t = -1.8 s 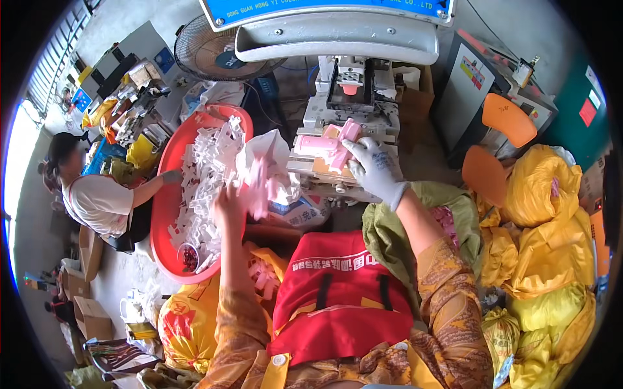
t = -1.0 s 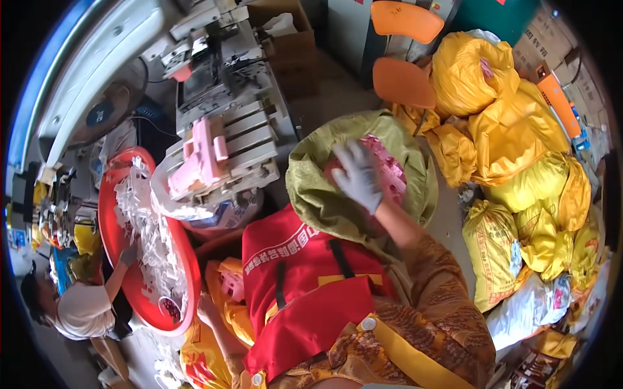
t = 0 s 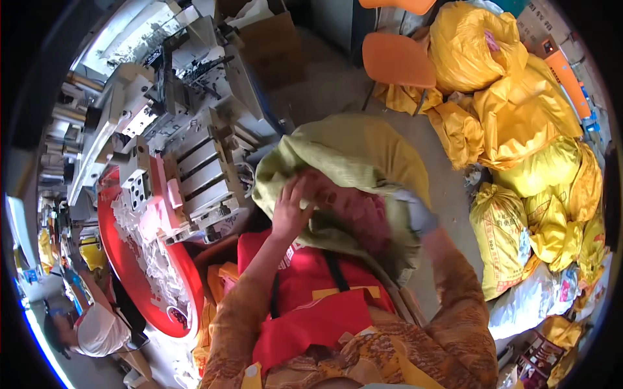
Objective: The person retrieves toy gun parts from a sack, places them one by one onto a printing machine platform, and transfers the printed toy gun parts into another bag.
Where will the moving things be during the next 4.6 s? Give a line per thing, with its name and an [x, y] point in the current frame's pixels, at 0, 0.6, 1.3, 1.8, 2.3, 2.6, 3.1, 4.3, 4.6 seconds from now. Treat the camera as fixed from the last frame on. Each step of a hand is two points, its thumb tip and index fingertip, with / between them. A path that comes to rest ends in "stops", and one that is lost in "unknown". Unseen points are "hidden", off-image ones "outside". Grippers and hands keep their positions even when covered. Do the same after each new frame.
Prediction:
pink toy gun part: [161, 202] [161, 202] [161, 202] [161, 202] [161, 202] [161, 202] [161, 202] [173, 283] [218, 307]
pink toy gun part: hidden hidden [355, 168] [331, 210] [315, 262] [319, 264] [319, 246] [195, 169] [195, 166]
green woven sack of pink parts: [341, 199] [362, 182] [353, 174] [344, 175] stops
left hand: [312, 204]/[302, 181] [278, 144]/[283, 137] [282, 175]/[274, 163] [305, 236]/[310, 220] [271, 284]/[285, 270] [272, 280]/[285, 257] [234, 248]/[235, 241] [156, 294]/[168, 296] [205, 317]/[214, 320]
right hand: [396, 188]/[387, 186] [356, 168]/[359, 167] [348, 171]/[345, 164] [372, 194]/[357, 181] [308, 280]/[275, 281] [313, 288]/[283, 282] [323, 275]/[304, 255] [180, 200]/[158, 192] [183, 193]/[165, 183]

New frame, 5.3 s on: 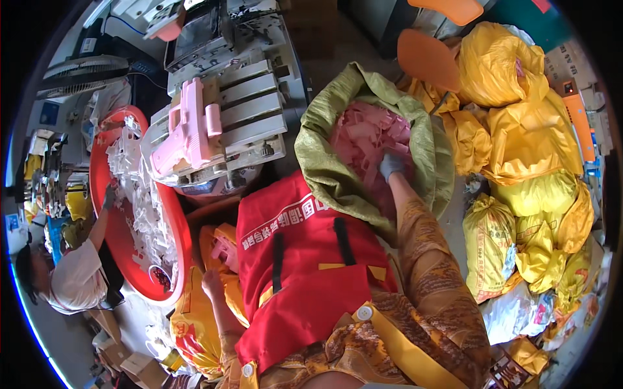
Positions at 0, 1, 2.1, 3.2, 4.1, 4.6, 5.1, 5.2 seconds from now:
pink toy gun part: [189, 129] [189, 129] [214, 111] [240, 261] hidden hidden hidden hidden
pink toy gun part: hidden [372, 159] [297, 139] [186, 132] stops
orange-yellow woven sack: [223, 265] [223, 265] [223, 265] [243, 273] [256, 279] [241, 287] stops
left hand: [214, 270]/[215, 273] [265, 228]/[262, 219] [170, 164]/[153, 152] [226, 283]/[216, 286] [239, 273]/[238, 268] [263, 273]/[262, 272] [236, 300]/[214, 304] [238, 297]/[214, 307]
right hand: [383, 161]/[384, 155] [379, 161]/[362, 153] [331, 174]/[331, 134] [283, 188]/[266, 167] [241, 247]/[233, 245] [230, 252]/[225, 246] [235, 254]/[233, 259] [240, 253]/[238, 257]

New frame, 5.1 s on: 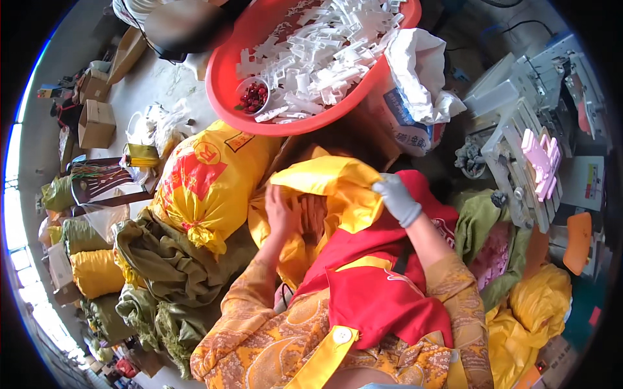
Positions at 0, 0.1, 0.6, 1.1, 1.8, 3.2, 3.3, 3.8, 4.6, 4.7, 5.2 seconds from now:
pink toy gun part: [541, 161] [541, 161] [541, 161] [541, 161] [541, 161] [552, 132] [521, 105] [329, 170] hidden hidden hidden
pink toy gun part: hidden hidden hidden hidden hidden [560, 217] [562, 182] [537, 157] stops
orange-yellow woven sack: [313, 206] [317, 204] [301, 205] [305, 156] [313, 145] stops
left hand: [297, 202]/[279, 181] [290, 198]/[264, 178] [236, 201]/[238, 204] [248, 143]/[254, 128] [395, 166]/[402, 148] [534, 100]/[522, 101] [492, 77]/[481, 82] [302, 143]/[296, 138] [346, 156]/[346, 147] [346, 152]/[346, 143] [345, 156]/[344, 151]
right hand: [374, 188]/[367, 188] [389, 198]/[382, 197] [404, 150]/[399, 145] [364, 168]/[370, 161] [494, 222]/[498, 219] [553, 247]/[563, 232] [561, 213]/[574, 201] [553, 211]/[561, 199] [476, 243]/[481, 235] [477, 241]/[482, 231] [457, 252]/[460, 243]

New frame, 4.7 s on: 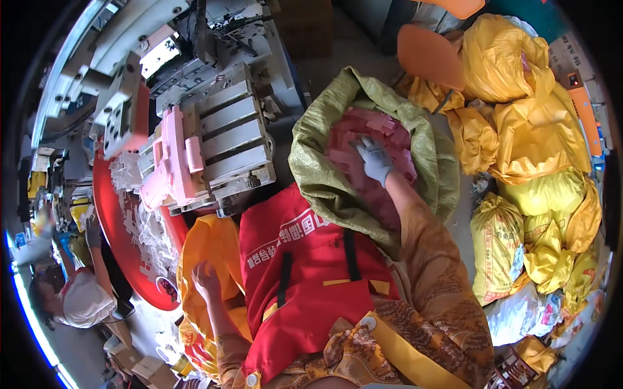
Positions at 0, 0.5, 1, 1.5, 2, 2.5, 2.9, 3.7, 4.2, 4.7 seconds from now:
pink toy gun part: [172, 161] [172, 161] [172, 161] [174, 154] [198, 278] [234, 290] hidden hidden hidden hidden
pink toy gun part: hidden hidden hidden [334, 81] [170, 166] stops
left hand: [212, 267]/[207, 263] [213, 270]/[211, 268] [208, 256]/[206, 254] [140, 163]/[145, 164] [183, 289]/[192, 294] [216, 287]/[210, 285] [181, 234]/[171, 232] [215, 258]/[215, 255] [213, 263]/[213, 260] [159, 214]/[150, 204]
right hand: [363, 157]/[355, 145] [370, 181]/[361, 173] [364, 180]/[364, 180] [361, 127]/[348, 91] [202, 154]/[182, 148] [340, 116]/[335, 104] [368, 150]/[366, 142] [378, 201]/[377, 184] [393, 168]/[378, 164] [400, 164]/[396, 135]

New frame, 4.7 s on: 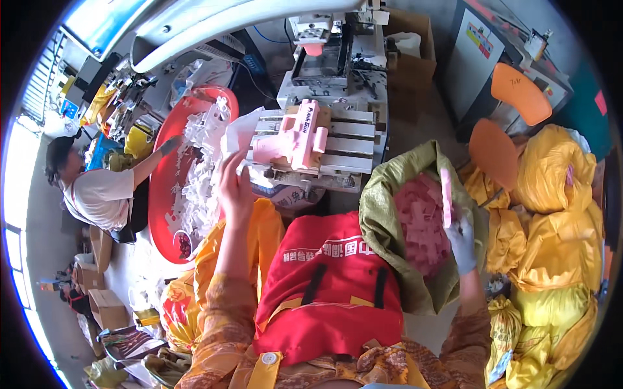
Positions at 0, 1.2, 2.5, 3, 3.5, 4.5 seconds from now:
pink toy gun part: [295, 138] [248, 269] hidden hidden hidden hidden
pink toy gun part: [447, 197] [290, 135] [290, 135] [312, 131] [238, 224] hidden
pink toy gun part: hidden hidden hidden [447, 144] [313, 135] [272, 150]
left hand: [246, 171]/[244, 159] [244, 248]/[241, 245] [265, 236]/[265, 231] [282, 123]/[279, 127] [215, 224]/[219, 230] [269, 246]/[271, 235]
right hand: [445, 225]/[449, 203] [432, 230]/[431, 229] [420, 252]/[422, 243] [454, 187]/[448, 166] [324, 147]/[305, 126] [414, 227]/[429, 216]

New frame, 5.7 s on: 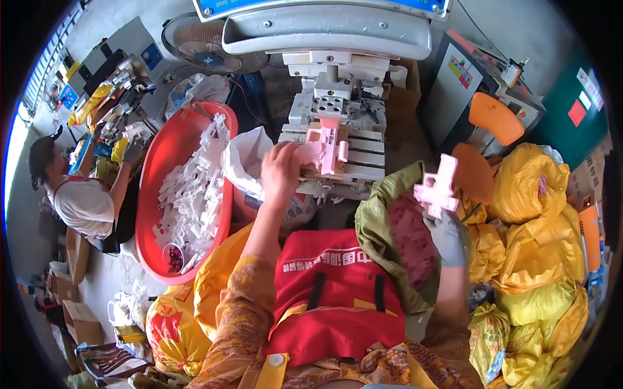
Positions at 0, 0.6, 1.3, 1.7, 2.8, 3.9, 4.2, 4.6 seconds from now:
pink toy gun part: [323, 149] [232, 230] hidden hidden hidden hidden hidden hidden
pink toy gun part: [438, 189] [316, 140] [316, 148] [316, 148] [316, 148] [316, 148] [322, 143] [228, 207]
pink toy gun part: hidden hidden hidden hidden hidden [426, 237] [421, 161] [317, 150]
left hand: [294, 154]/[295, 144] [214, 231]/[218, 238] [242, 258]/[239, 260] [301, 238]/[316, 240] [239, 264]/[238, 263] [253, 200]/[252, 192] [298, 129]/[294, 134] [205, 212]/[209, 216]
right hand: [445, 214]/[438, 202] [339, 153]/[328, 137] [384, 195]/[393, 190] [357, 233]/[358, 221] [402, 271]/[407, 267] [430, 256]/[430, 250] [430, 188]/[431, 168] [340, 157]/[328, 142]

